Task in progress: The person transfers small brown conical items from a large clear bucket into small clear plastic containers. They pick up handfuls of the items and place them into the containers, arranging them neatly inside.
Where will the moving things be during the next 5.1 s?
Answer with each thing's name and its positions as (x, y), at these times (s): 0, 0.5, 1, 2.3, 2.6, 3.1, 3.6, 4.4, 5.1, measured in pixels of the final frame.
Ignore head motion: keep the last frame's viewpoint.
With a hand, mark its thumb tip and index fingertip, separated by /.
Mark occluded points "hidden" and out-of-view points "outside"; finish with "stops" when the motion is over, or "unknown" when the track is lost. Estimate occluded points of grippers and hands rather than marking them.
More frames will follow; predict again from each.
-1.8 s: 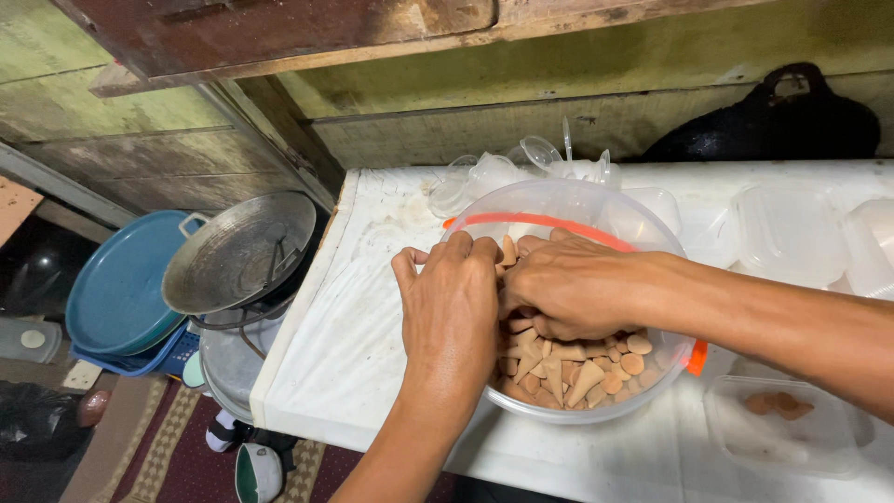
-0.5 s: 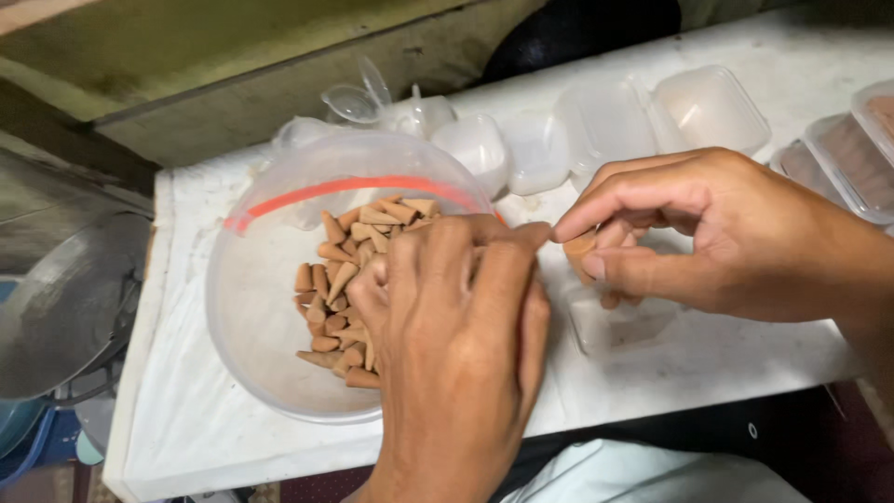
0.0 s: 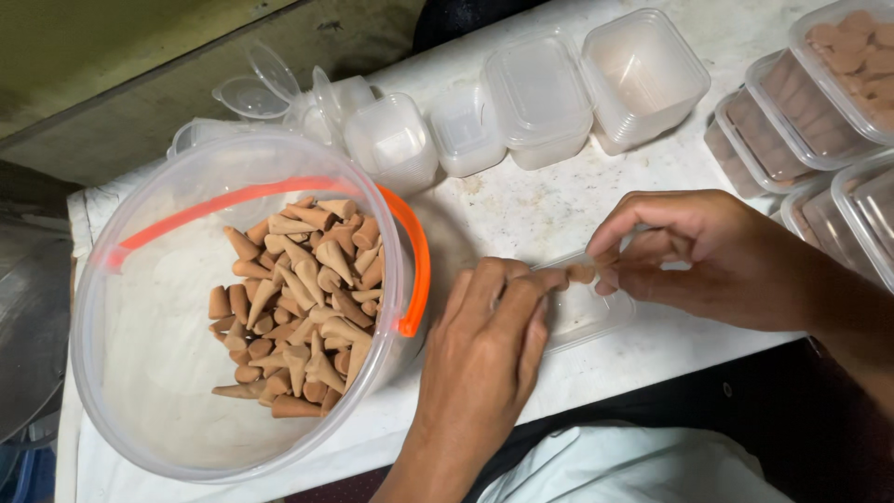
small brown cone: (581, 272) (559, 272) (548, 275) (561, 281) (561, 282) (558, 280) (562, 282) (562, 278) (555, 280)
left hand: (541, 306)/(559, 276) (536, 290)/(541, 253) (536, 286)/(533, 271) (536, 284)/(533, 280) (560, 266)/(534, 271) (537, 290)/(536, 252) (539, 286)/(532, 299) (553, 285)/(534, 300) (548, 293)/(526, 302)
right hand: (608, 293)/(593, 272) (566, 283)/(568, 274) (562, 285)/(553, 285) (576, 291)/(564, 283) (578, 294)/(572, 282) (578, 294)/(572, 280) (583, 295)/(577, 279) (582, 284)/(576, 276) (565, 291)/(567, 284)

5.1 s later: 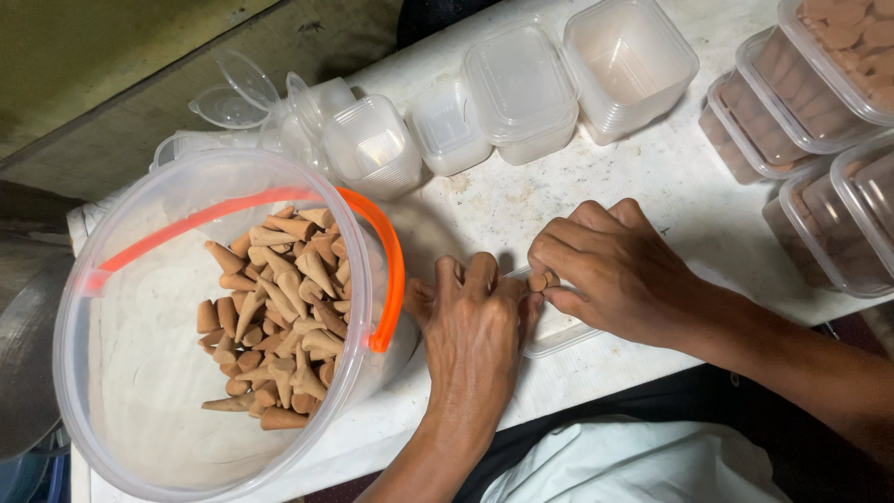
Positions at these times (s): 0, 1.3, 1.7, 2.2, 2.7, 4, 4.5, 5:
left hand: (534, 295)/(512, 304) (514, 300)/(518, 319) (515, 295)/(520, 312) (515, 298)/(522, 308) (511, 297)/(519, 309) (192, 399)/(219, 346) (207, 336)/(236, 318) (222, 337)/(248, 314)
right hand: (553, 291)/(553, 285) (566, 297)/(537, 263) (562, 292)/(530, 259) (563, 298)/(521, 253) (570, 298)/(521, 249) (311, 349)/(290, 336) (322, 254)/(332, 261) (230, 288)/(268, 300)

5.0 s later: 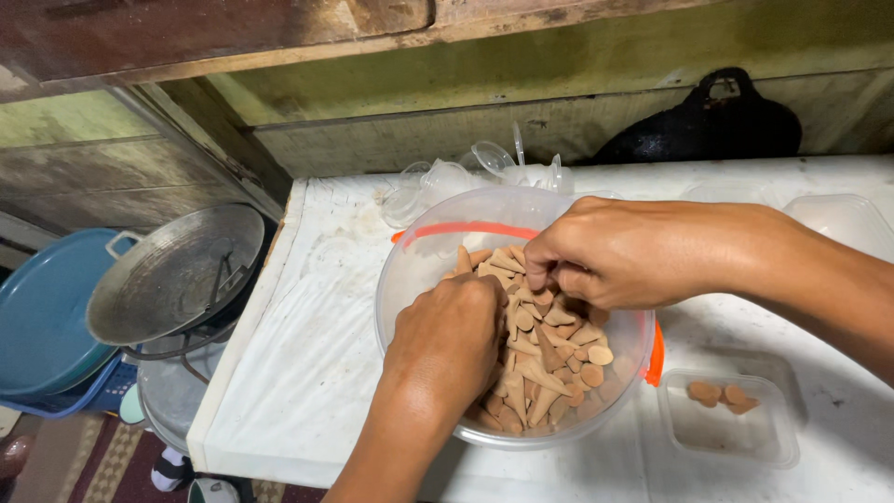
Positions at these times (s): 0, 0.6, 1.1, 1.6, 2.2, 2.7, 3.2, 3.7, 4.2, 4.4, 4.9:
small brown cone: hidden hidden (763, 347) (813, 374) (801, 396) (792, 392) (798, 390) (803, 389) hidden hidden hidden
left hand: (481, 321)/(494, 312) (514, 297)/(517, 303) (797, 390)/(807, 359) (705, 404)/(686, 412) (691, 401)/(673, 406) (693, 389)/(691, 390) (689, 387)/(698, 360) (686, 385)/(685, 381) (704, 386)/(691, 391) (708, 385)/(701, 384) (701, 383)/(697, 386)
right hand: (556, 287)/(554, 308) (549, 316)/(556, 331) (774, 363)/(755, 345) (821, 384)/(804, 371) (801, 406)/(783, 396) (794, 405)/(773, 396) (798, 401)/(779, 393) (801, 400)/(780, 390) (783, 407)/(712, 388) (778, 409)/(714, 388) (773, 413)/(747, 389)

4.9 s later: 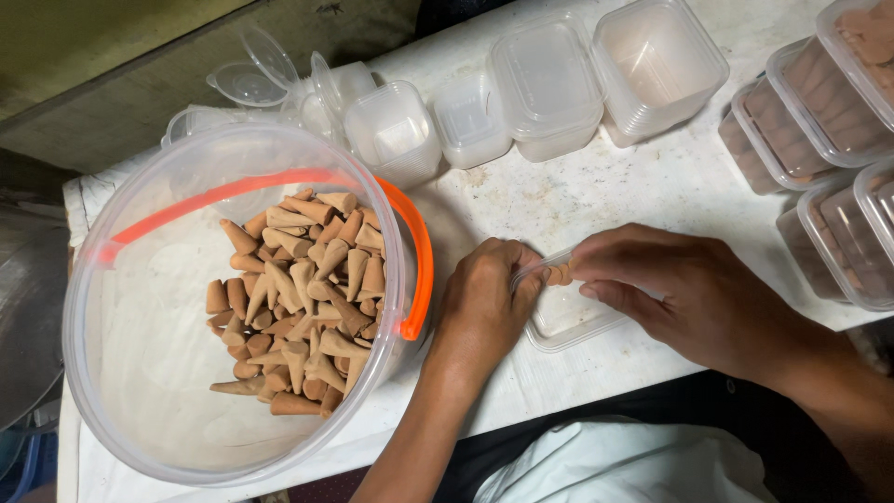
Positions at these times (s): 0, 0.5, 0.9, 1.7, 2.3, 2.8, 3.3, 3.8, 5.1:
small brown cone: hidden (587, 279) (552, 303) (543, 298) (556, 283) (551, 277) (554, 276) (562, 276) hidden
left hand: (539, 273)/(537, 277) (539, 274)/(533, 282) (539, 276)/(533, 285) (542, 279)/(531, 293) (535, 275)/(531, 285) (527, 294)/(526, 272) (516, 290)/(528, 295) (505, 275)/(524, 264) (560, 290)/(548, 243)
right hand: (588, 293)/(561, 277) (612, 292)/(593, 275) (570, 317)/(555, 314) (550, 315)/(521, 234) (554, 298)/(530, 249) (566, 291)/(553, 262) (574, 283)/(586, 286) (583, 292)/(570, 262) (593, 281)/(576, 217)

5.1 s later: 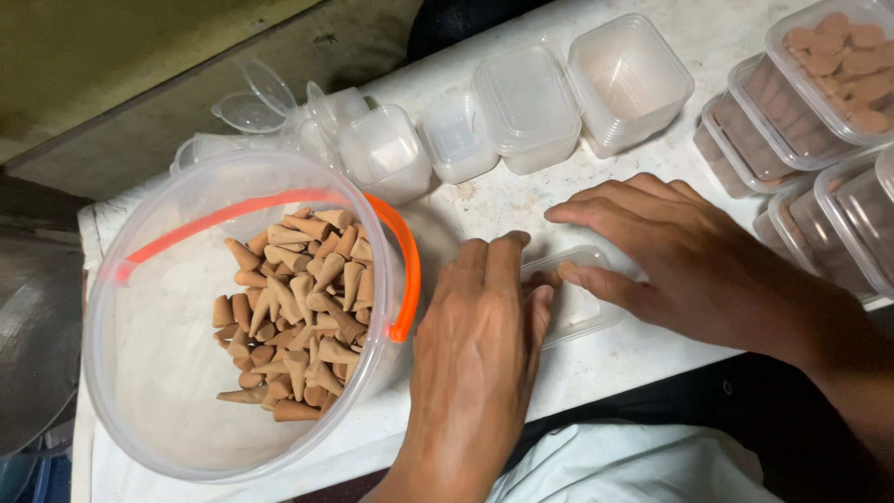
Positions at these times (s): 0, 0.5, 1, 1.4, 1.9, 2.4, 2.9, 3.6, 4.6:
small clear rectangular plastic container: (573, 296) (573, 296) (573, 296) (573, 296) (573, 296) (573, 296) (573, 296) (573, 296) (541, 313)
small brown cone: hidden hidden hidden hidden (272, 305) (529, 289) (522, 302) (521, 302) (508, 303)
left hand: (538, 288)/(527, 246) (178, 318)/(211, 287) (214, 306)/(220, 330) (233, 315)/(243, 319) (215, 326)/(242, 296) (520, 358)/(538, 322) (482, 303)/(483, 263) (523, 308)/(522, 298) (513, 333)/(498, 281)
right hand: (571, 281)/(553, 221) (345, 349)/(381, 335) (337, 298)/(320, 306) (360, 290)/(356, 297) (323, 296)/(290, 322) (566, 296)/(546, 291) (551, 319)/(550, 324) (535, 326)/(513, 295) (516, 306)/(522, 297)

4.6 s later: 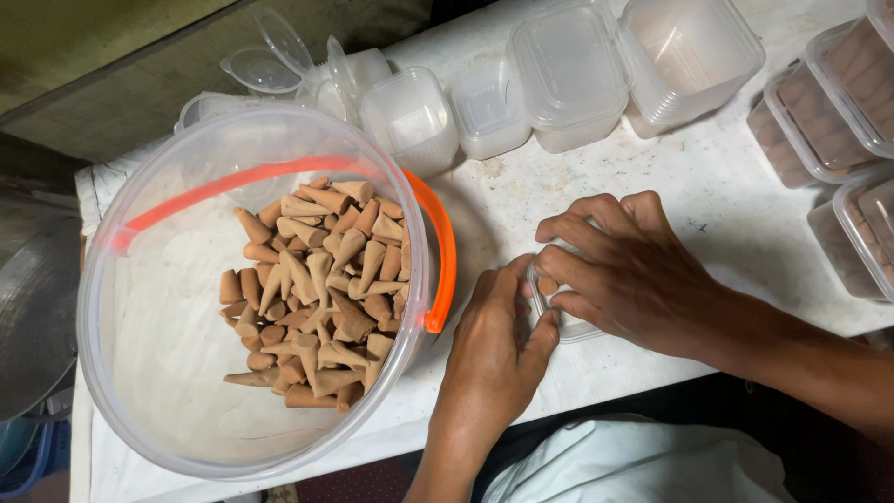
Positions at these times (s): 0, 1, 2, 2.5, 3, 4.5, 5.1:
small clear rectangular plastic container: (580, 296) (604, 287) (608, 288) (609, 288) (602, 295) stops
left hand: (551, 316)/(535, 260) (549, 291)/(525, 237) (579, 284)/(588, 219) (580, 291)/(586, 211) (519, 348)/(501, 199) (247, 313)/(261, 299) (237, 315)/(258, 304)
right hand: (552, 288)/(560, 279) (640, 240)/(617, 214) (629, 284)/(597, 221) (623, 289)/(595, 231) (594, 211)/(552, 211) (319, 290)/(336, 295) (348, 300)/(364, 315)

